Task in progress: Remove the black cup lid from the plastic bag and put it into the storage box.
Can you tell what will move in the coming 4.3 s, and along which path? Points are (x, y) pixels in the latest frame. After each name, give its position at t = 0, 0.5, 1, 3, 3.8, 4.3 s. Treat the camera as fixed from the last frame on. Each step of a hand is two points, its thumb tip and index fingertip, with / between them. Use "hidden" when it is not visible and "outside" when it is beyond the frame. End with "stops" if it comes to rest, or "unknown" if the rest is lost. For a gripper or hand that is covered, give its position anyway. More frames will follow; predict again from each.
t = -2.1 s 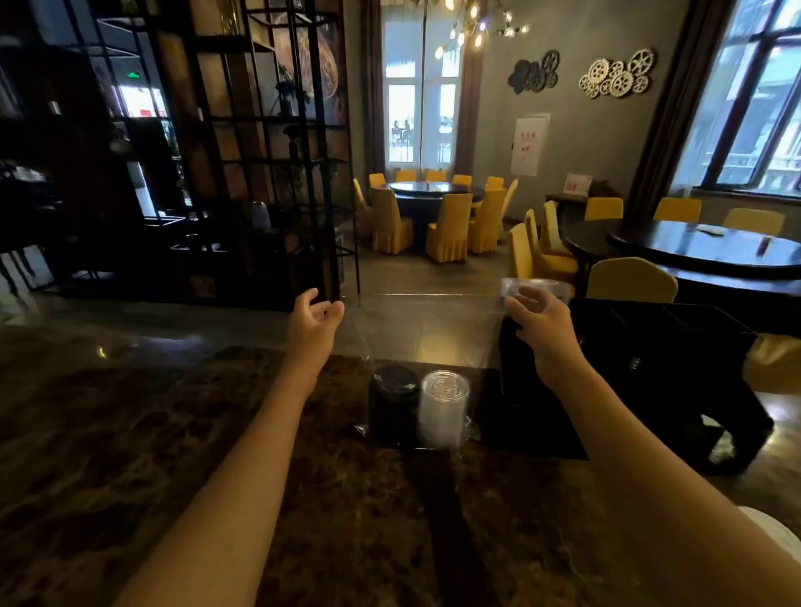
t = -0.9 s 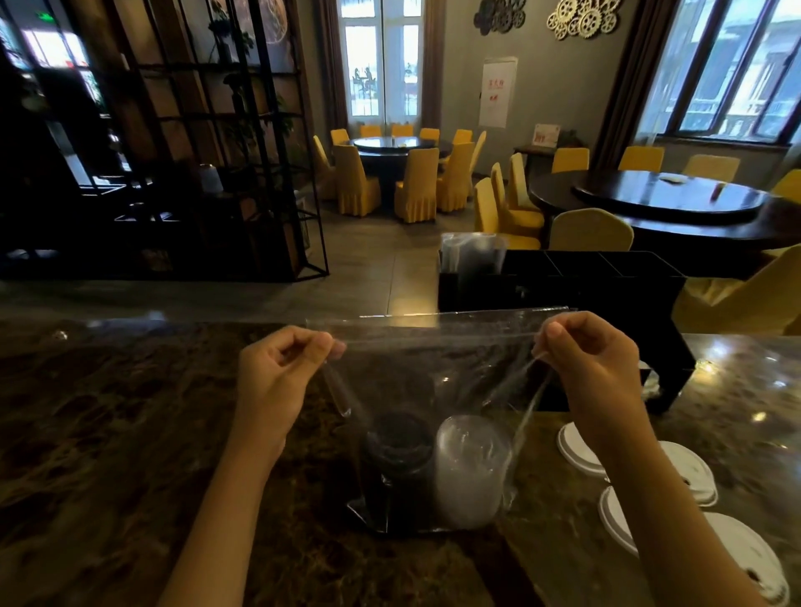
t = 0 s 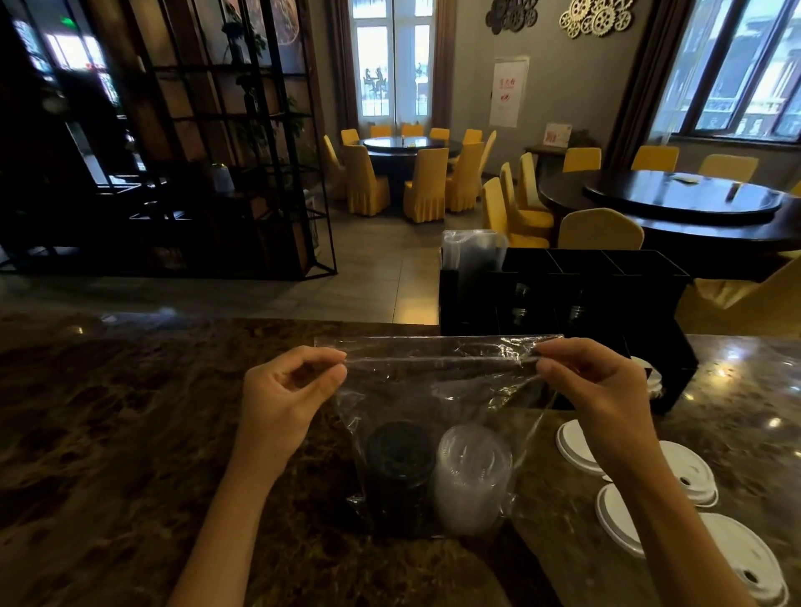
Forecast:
clear plastic bag: (436, 423) (441, 423) (439, 408) (458, 389) (405, 380) (334, 375)
stack of black cup lids: (400, 473) (400, 473) (400, 473) (381, 456) (321, 423) (297, 360)
transparent plastic cup: (472, 477) (472, 477) (472, 477) (472, 477) (400, 453) (350, 448)
left hand: (343, 371)/(344, 356) (342, 337)/(347, 341) (333, 300)/(343, 302) (332, 473)/(338, 465) (277, 473)/(279, 464) (225, 420)/(200, 410)
right hand: (544, 365)/(536, 348) (552, 331)/(541, 335) (563, 298)/(544, 302) (384, 420)/(379, 414) (311, 406)/(316, 410) (292, 323)/(308, 344)

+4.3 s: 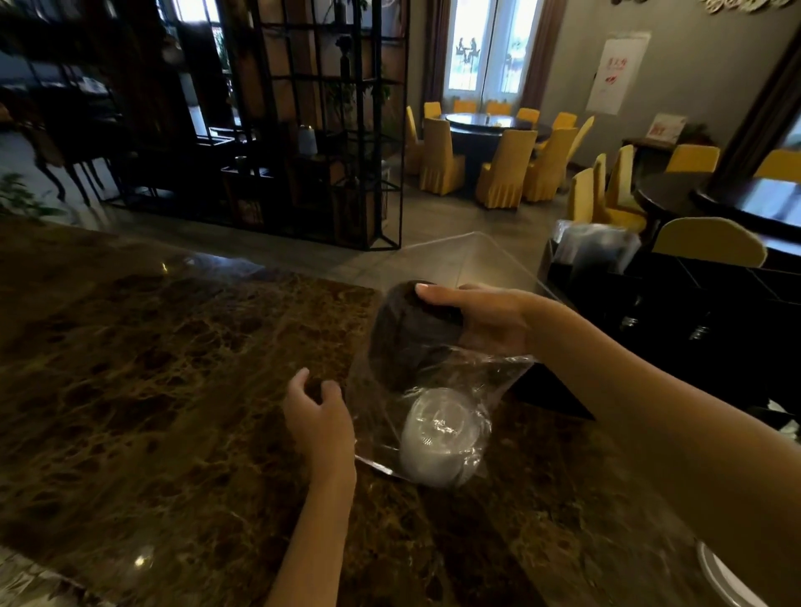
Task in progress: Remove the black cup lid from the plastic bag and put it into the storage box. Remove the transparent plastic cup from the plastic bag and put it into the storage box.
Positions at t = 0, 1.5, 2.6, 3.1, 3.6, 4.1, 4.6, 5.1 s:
clear plastic bag: (444, 357) (465, 344) (465, 344) (438, 365) (503, 388) (536, 453) (529, 466) (430, 424)
stack of black cup lids: (416, 335) (600, 315) (569, 342) stops
transparent plastic cup: (442, 437) (442, 437) (442, 437) (442, 437) (440, 445) (452, 421) (439, 414) (518, 413)
left hand: (326, 379)/(303, 364) (592, 291)/(576, 275) (577, 377)/(577, 362) (426, 512)/(433, 505) (405, 474)/(412, 469) (407, 409)/(424, 427) (387, 402)/(403, 429) (339, 391)/(350, 415)
right hand: (417, 296)/(415, 319) (565, 375)/(578, 368) (664, 246)/(643, 223) unknown

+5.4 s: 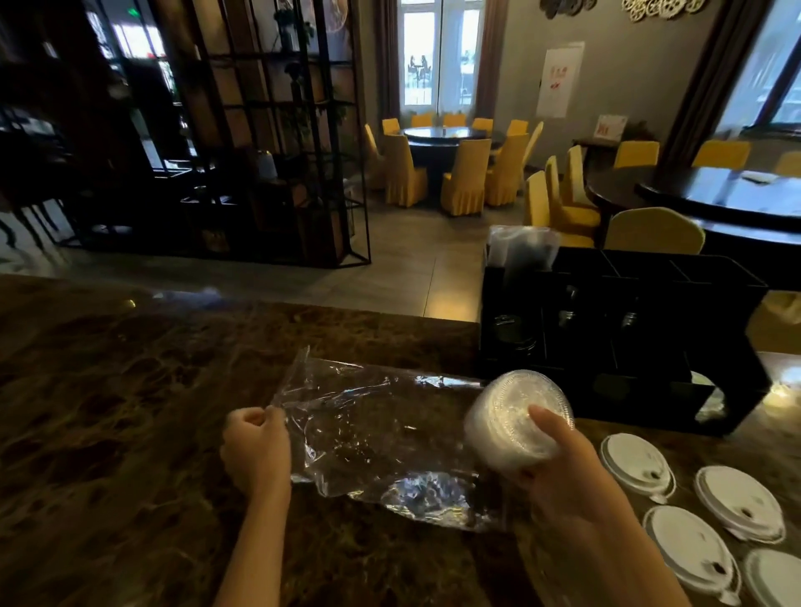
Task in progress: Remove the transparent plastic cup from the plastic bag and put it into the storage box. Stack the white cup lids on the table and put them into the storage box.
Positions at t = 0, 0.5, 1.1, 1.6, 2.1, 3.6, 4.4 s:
clear plastic bag: (388, 441) (366, 418) stops
transparent plastic cup: (517, 421) (576, 392) (595, 317) (577, 357) (581, 360) (575, 358) (575, 358)
white cup lid: (690, 548) (690, 548) (690, 548) (690, 548) (690, 548) (690, 548) outside
white cup lid: hidden hidden hidden outside outside (767, 561) outside
left hand: (272, 412)/(266, 415) (537, 349)/(534, 333) (589, 291)/(584, 278) (596, 350)/(565, 348) (588, 371)/(568, 349) (712, 598)/(758, 539) outside
right hand: (527, 414)/(507, 407) (571, 389)/(563, 377) (578, 369)/(573, 343) (575, 378)/(582, 384) (735, 471)/(720, 441) outside outside

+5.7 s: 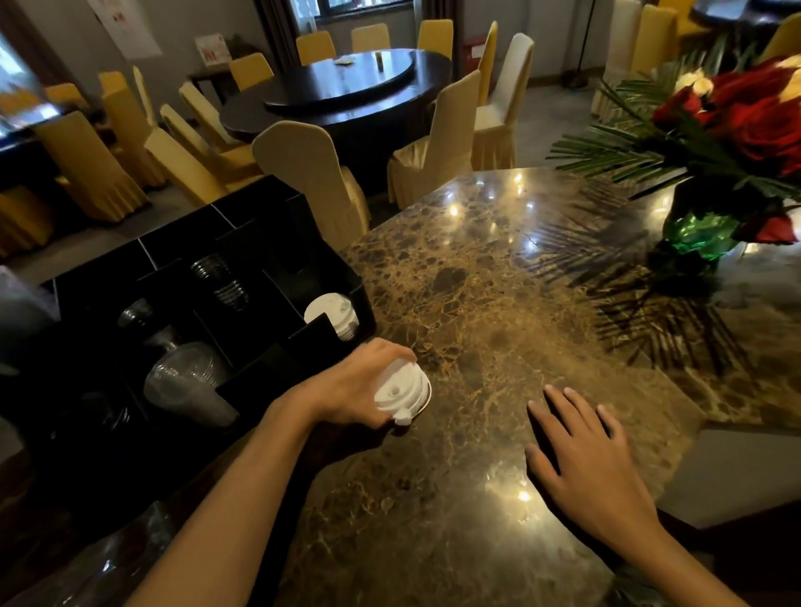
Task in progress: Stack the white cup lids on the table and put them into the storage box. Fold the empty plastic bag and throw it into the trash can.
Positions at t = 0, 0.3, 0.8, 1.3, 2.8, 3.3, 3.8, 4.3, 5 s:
clear plastic bag: (106, 563) (106, 563) (106, 563) (106, 563) (106, 563) (106, 563) (106, 563) outside outside
white cup lid: (405, 394) (409, 396) (369, 370) (328, 295) hidden hidden hidden hidden hidden
white cup lid: (409, 397) (413, 398) (376, 370) (333, 292) hidden hidden hidden hidden hidden
white cup lid: (400, 389) (405, 391) (355, 372) (316, 302) hidden hidden hidden hidden hidden
white cup lid: (403, 392) (408, 393) (360, 372) (317, 293) hidden hidden hidden hidden hidden
white cup lid: (398, 386) (403, 387) (342, 375) (300, 298) (325, 302) (318, 312) stops
left hand: (392, 416)/(414, 355) (402, 420)/(421, 359) (388, 394)/(346, 335) (321, 311)/(281, 274) (335, 316)/(333, 319) (175, 445)/(175, 420) outside outside outside
right hand: (530, 444)/(533, 411) (531, 444)/(531, 408) (368, 405)/(345, 371) (324, 319)/(301, 329) (354, 352)/(346, 335) (287, 435)/(265, 430) outside outside outside

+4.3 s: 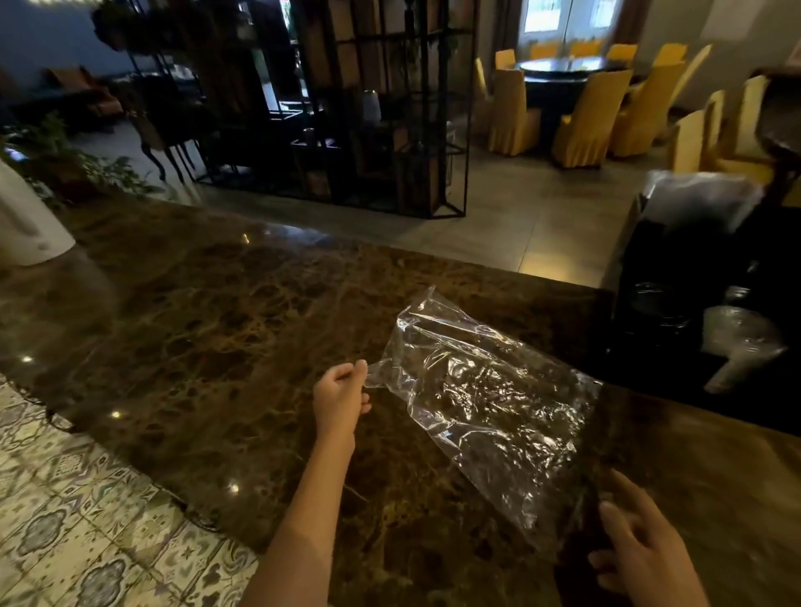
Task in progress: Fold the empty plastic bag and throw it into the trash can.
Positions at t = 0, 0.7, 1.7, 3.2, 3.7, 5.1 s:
clear plastic bag: (488, 407) (481, 403) (561, 520) (572, 532) (569, 529) (650, 517)
left hand: (361, 364)/(359, 369) (364, 406)/(369, 412) (389, 500)/(391, 513) (461, 372)/(470, 385) (459, 372)/(468, 385) (526, 445)/(524, 412)
right hand: (600, 501)/(606, 466) (595, 476)/(597, 449) (739, 522)/(773, 476) (780, 490)/(757, 500) (784, 498)/(770, 519) (508, 556)/(518, 499)

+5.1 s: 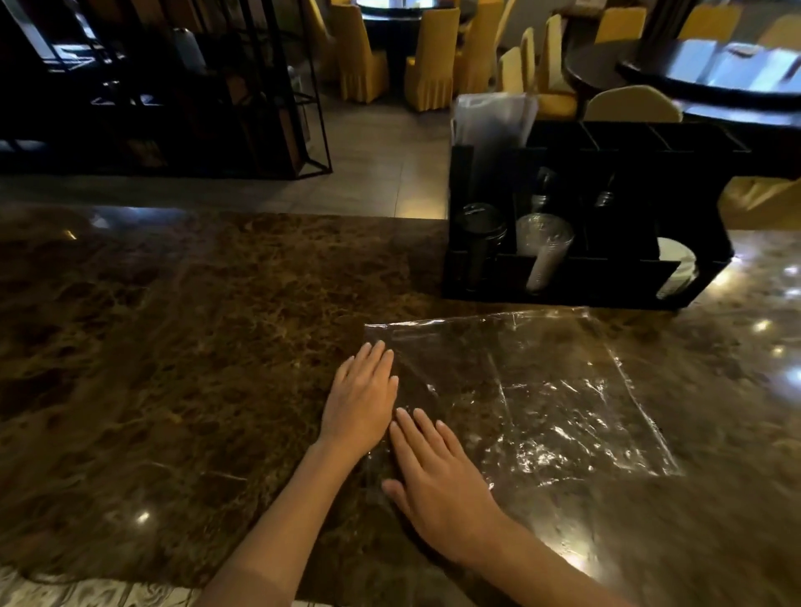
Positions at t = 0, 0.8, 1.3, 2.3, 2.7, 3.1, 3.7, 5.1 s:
clear plastic bag: (507, 400) (508, 399) (499, 401) (494, 403) (479, 410) (464, 394) (437, 404) (435, 414)
left hand: (395, 374)/(390, 346) (401, 348)/(393, 317) (421, 371)/(409, 339) (455, 370)/(441, 327) (497, 405)/(477, 376) (500, 394)/(492, 359) (370, 362)/(388, 381) (392, 484)/(356, 384)
right hand: (387, 475)/(393, 423) (368, 530)/(360, 461) (458, 413)/(461, 370) (657, 350)/(649, 347) (598, 383)/(610, 384) (555, 334)/(573, 346) (460, 374)/(455, 369) (384, 334)/(379, 312)

